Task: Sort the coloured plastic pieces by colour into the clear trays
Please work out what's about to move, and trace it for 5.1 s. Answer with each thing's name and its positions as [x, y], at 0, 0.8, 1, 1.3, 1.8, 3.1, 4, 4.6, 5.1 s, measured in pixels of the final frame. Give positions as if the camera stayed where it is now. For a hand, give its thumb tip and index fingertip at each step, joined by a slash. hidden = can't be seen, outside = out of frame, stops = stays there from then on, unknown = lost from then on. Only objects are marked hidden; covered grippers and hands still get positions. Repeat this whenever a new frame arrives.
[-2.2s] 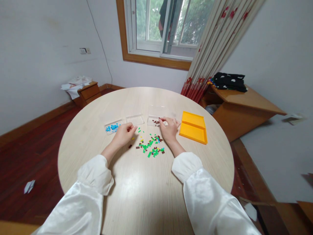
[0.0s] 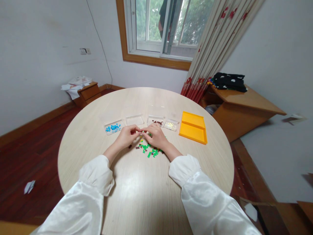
small brown plastic piece: [140, 132] [152, 123] [159, 120] hidden hidden hidden hidden hidden hidden
small brown plastic piece: hidden [139, 146] [139, 146] [139, 146] [140, 145] [140, 132] [143, 129] hidden hidden
left hand: [142, 132]/[141, 133] [138, 132]/[138, 133] [138, 132]/[138, 134] [138, 134]/[139, 136] [138, 144]/[141, 145] [140, 131]/[139, 132] [140, 129]/[137, 131] [134, 148]/[135, 145] [132, 145]/[131, 146]
right hand: [142, 133]/[140, 132] [152, 124]/[151, 125] [160, 120]/[159, 121] [161, 120]/[160, 119] [160, 120]/[159, 119] [142, 132]/[141, 131] [144, 129]/[143, 131] [160, 121]/[159, 121] [159, 121]/[158, 120]

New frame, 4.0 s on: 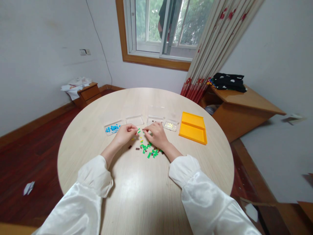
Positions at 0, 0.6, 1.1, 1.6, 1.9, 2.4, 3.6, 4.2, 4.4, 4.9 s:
dark brown plastic brick: [130, 147] [132, 146] [131, 143] [136, 134] [139, 134] [139, 135] [158, 123] hidden hidden hidden
flat brown plastic plate: [137, 149] [137, 149] [137, 149] [137, 149] [137, 149] [137, 149] [137, 147] [138, 134] [139, 134] [141, 133]
left hand: [140, 130]/[137, 131] [134, 149]/[135, 146] [132, 146]/[131, 146] [138, 136]/[135, 137] [141, 136]/[136, 136] [141, 137]/[136, 137] [138, 148]/[138, 148] [138, 135]/[139, 138] [139, 134]/[139, 138] [140, 132]/[138, 138]
right hand: [144, 130]/[143, 131] [160, 121]/[159, 121] [159, 122]/[157, 121] [150, 126]/[148, 127] [141, 135]/[138, 135] [139, 136]/[140, 137] [159, 120]/[158, 123] [144, 134]/[142, 132] stops

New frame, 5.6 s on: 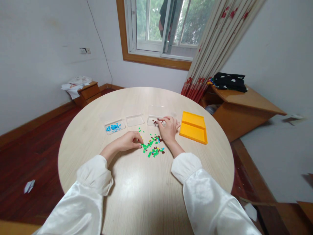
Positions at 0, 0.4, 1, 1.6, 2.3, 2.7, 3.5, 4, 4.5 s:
small brown plastic piece: [142, 146] [142, 145] [142, 144] [141, 131] [143, 132] [155, 122] hidden hidden hidden
small brown plastic piece: hidden hidden hidden hidden [147, 150] [147, 150] [146, 149] [146, 148] [144, 137]
left hand: [142, 146]/[143, 146] [141, 146]/[143, 146] [142, 145]/[142, 145] [141, 131]/[141, 131] [143, 132]/[144, 132] [146, 142]/[145, 143] [147, 152]/[148, 151] [145, 149]/[145, 151] [144, 137]/[144, 140]
right hand: [160, 120]/[159, 121] [160, 120]/[160, 119] [158, 121]/[157, 120] [142, 133]/[141, 133] [143, 133]/[143, 134] [157, 122]/[156, 124] [160, 121]/[160, 120] [159, 121]/[158, 121] [152, 127]/[150, 128]

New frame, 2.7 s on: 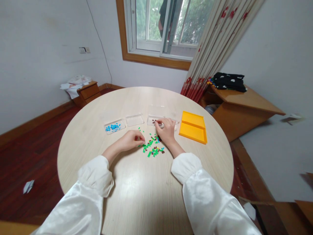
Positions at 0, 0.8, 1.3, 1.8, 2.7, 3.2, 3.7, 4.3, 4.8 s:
small brown plastic piece: [146, 150] [146, 149] [145, 148] [143, 137] [146, 128] [160, 119] hidden hidden hidden
left hand: [145, 142]/[145, 143] [147, 152]/[148, 151] [144, 149]/[145, 151] [143, 137]/[144, 140] [142, 131]/[143, 131] [148, 140]/[150, 142] [146, 142]/[150, 143] [144, 142]/[147, 143] [142, 142]/[146, 143]
right hand: [156, 122]/[155, 124] [160, 121]/[159, 120] [159, 121]/[158, 121] [152, 127]/[150, 127] [147, 129]/[146, 128] [161, 118]/[161, 119] stops

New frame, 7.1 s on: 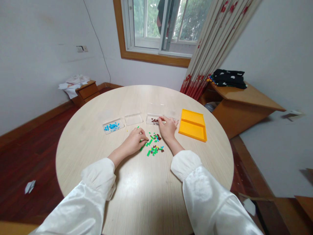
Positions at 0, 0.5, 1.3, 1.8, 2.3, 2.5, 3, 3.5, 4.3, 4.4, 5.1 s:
small brown plastic piece: [148, 140] [146, 138] [141, 130] [156, 118] hidden hidden hidden hidden hidden hidden hidden
small brown plastic piece: hidden hidden hidden [151, 136] [151, 136] [151, 136] [146, 136] [142, 134] [142, 129] [142, 129] [160, 119]
left hand: [147, 141]/[149, 142] [145, 138]/[147, 140] [141, 130]/[139, 131] [142, 130]/[139, 132] [147, 135]/[149, 136] [149, 138]/[153, 136] [144, 137]/[147, 138] [141, 134]/[143, 135] [142, 128]/[138, 129] [142, 128]/[139, 129] [146, 133]/[145, 138]
right hand: [159, 117]/[158, 118] [156, 119]/[154, 120] [143, 130]/[141, 130] [157, 119]/[155, 120] [162, 116]/[160, 118] [161, 116]/[159, 118] [160, 117]/[159, 118] [156, 119]/[155, 120] [142, 130]/[141, 130] [142, 130]/[141, 130] [162, 118]/[160, 119]

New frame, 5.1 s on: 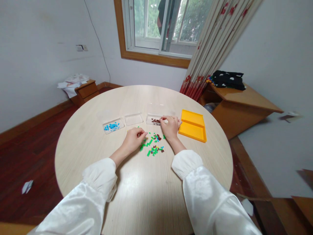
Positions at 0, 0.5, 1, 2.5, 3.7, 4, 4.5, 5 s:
small brown plastic piece: [157, 135] [157, 136] [153, 136] [141, 129] [161, 118] hidden hidden hidden
small brown plastic piece: hidden hidden hidden hidden [156, 134] [154, 134] [148, 135] [145, 135]
left hand: [147, 133]/[145, 138] [147, 140]/[156, 136] [146, 140]/[154, 136] [140, 129]/[142, 130] [148, 135]/[149, 135] [153, 139]/[156, 134] [147, 136]/[149, 137] [143, 136]/[145, 137]
right hand: [162, 118]/[161, 119] [162, 118]/[160, 118] [161, 118]/[160, 118] [143, 130]/[141, 132] [162, 117]/[159, 118] stops

